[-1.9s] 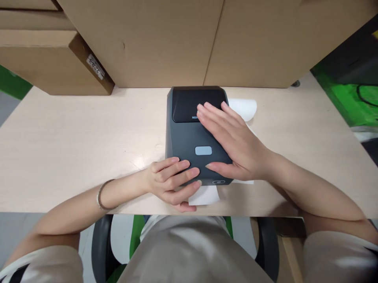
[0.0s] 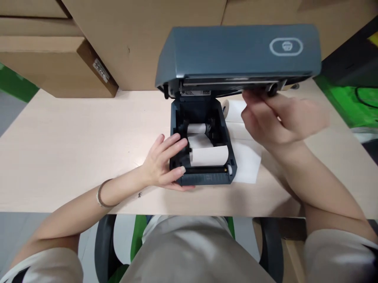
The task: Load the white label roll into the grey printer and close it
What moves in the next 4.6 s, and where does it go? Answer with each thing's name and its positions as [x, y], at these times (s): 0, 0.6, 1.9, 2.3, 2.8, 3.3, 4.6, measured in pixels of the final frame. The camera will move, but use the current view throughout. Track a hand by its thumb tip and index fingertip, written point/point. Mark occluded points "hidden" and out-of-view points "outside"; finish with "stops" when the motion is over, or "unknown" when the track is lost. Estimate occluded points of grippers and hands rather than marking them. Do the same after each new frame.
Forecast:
grey printer's hinged lid: [233, 61] [207, 36] [203, 39] stops
large white label roll: [235, 110] [235, 110] [235, 110] [235, 110] [235, 110] [231, 107] [192, 125]
small white paper roll: [197, 129] [197, 129] [196, 125] [265, 92] [246, 104] stops
left hand: [188, 187]/[189, 159] [192, 204]/[201, 218] [177, 154]/[180, 143] [177, 149]/[179, 143] stops
right hand: [237, 113]/[230, 100] [219, 108]/[218, 80] [203, 128]/[201, 127] [279, 94]/[268, 95] [267, 94]/[258, 93] [230, 119]/[228, 107] [196, 136]/[189, 118]

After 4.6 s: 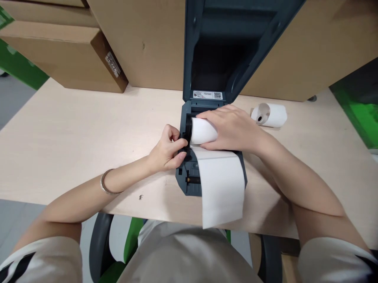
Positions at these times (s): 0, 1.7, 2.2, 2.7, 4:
grey printer's hinged lid: [229, 43] [229, 43] [231, 38] [225, 140] [218, 144]
left hand: [186, 155]/[186, 149] [187, 213]/[198, 189] [188, 202]/[184, 195] unknown
right hand: [205, 141]/[200, 121] [276, 84]/[259, 72] [302, 44]/[249, 36] [243, 144]/[220, 111] [223, 194]/[212, 134]

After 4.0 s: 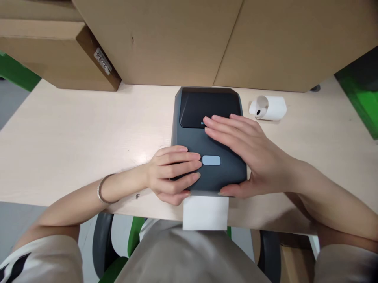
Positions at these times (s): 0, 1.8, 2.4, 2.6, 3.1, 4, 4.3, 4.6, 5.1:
grey printer's hinged lid: [210, 141] hidden [218, 33] stops
large white label roll: [203, 127] [203, 127] [203, 127] [203, 127] [200, 125] [238, 105] [242, 106] stops
right hand: [216, 193]/[203, 132] [205, 195]/[196, 176] [205, 200]/[199, 177] [207, 170]/[198, 156] [195, 135]/[194, 115] [225, 115]/[225, 96] [257, 81]/[250, 72] [293, 103]/[288, 103] unknown

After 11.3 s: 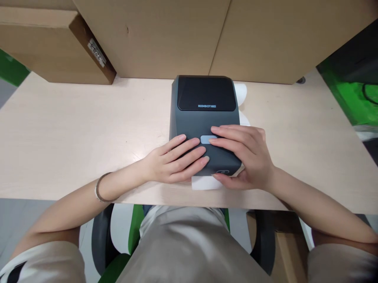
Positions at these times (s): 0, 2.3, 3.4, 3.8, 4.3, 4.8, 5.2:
large white label roll: [240, 94] [240, 94] [240, 94] [240, 94] [233, 93] [275, 91] [213, 108]
small white paper roll: [198, 120] [198, 120] [251, 70] [262, 110] hidden hidden hidden
left hand: [195, 168]/[202, 165] [187, 127]/[164, 82] [181, 126]/[171, 86] [181, 126]/[175, 87] [179, 126]/[175, 87] [179, 124]/[173, 90] [179, 125]/[175, 92]
right hand: [210, 172]/[209, 141] [232, 162]/[212, 133] [250, 66]/[243, 70] [263, 108]/[258, 106] [226, 103]/[225, 89] [267, 112]/[265, 85] [219, 125]/[211, 98]

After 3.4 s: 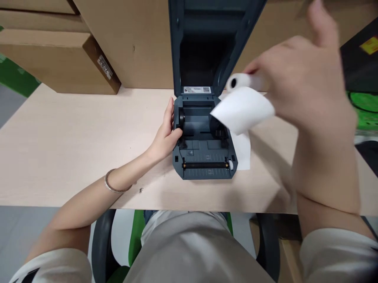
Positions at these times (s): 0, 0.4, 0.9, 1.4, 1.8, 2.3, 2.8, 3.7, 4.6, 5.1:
grey printer's hinged lid: [208, 41] [208, 41] [208, 41] [208, 41] [208, 41] [208, 41] [208, 41] [208, 41] [225, 47] [236, 52]
large white label roll: [234, 103] [234, 103] [230, 102] [267, 101] [214, 116] [199, 110] [198, 122] stops
small white paper roll: [245, 83] [258, 116] hidden hidden hidden [262, 115] stops
left hand: [183, 132]/[174, 96] [183, 132]/[177, 97] [181, 132]/[177, 97] [181, 130]/[175, 99] [180, 131]/[177, 101] [180, 131]/[177, 103] [178, 133]/[176, 104] [178, 131]/[179, 105] [187, 208]/[198, 196] [150, 206]/[155, 182]
right hand: [244, 79]/[238, 82] [258, 114]/[254, 112] [224, 111]/[223, 97] [262, 118]/[259, 94] [219, 131]/[210, 107] [204, 123]/[205, 112] [200, 134]/[195, 116] [183, 192]/[183, 155] unknown

